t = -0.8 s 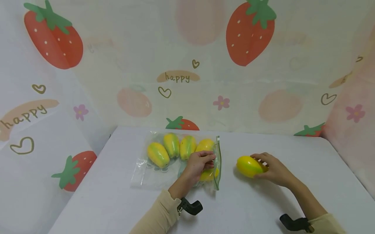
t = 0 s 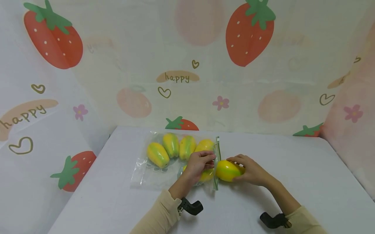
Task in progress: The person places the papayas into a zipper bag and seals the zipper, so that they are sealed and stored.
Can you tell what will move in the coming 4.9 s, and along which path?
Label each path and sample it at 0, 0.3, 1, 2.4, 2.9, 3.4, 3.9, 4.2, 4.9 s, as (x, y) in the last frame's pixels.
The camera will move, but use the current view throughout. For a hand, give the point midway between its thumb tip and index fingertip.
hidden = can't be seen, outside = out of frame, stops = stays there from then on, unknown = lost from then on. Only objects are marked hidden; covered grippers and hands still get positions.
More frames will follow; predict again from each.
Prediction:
yellow-green papaya: (229, 171) (224, 172) (211, 174) (198, 172) stops
yellow-green papaya: (197, 174) (192, 172) (178, 169) (168, 171) stops
left hand: (211, 152) (212, 151) (212, 150) (212, 151) (212, 151) (213, 152) (216, 157) (217, 164) (218, 183)
right hand: (224, 167) (218, 166) (214, 168) (219, 157) (223, 143) (217, 139) stops

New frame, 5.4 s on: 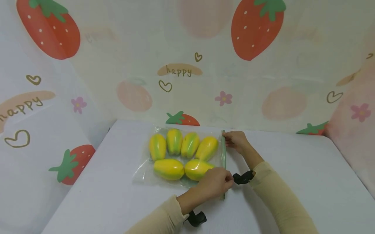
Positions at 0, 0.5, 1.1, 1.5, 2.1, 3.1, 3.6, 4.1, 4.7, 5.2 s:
left hand: (227, 178) (221, 148) (218, 121) (218, 118) (218, 125) (216, 124) (217, 125) (214, 123) stops
right hand: (217, 134) (218, 133) (218, 131) (218, 131) (217, 129) (217, 137) (218, 143) (219, 172) (224, 191) (226, 192)

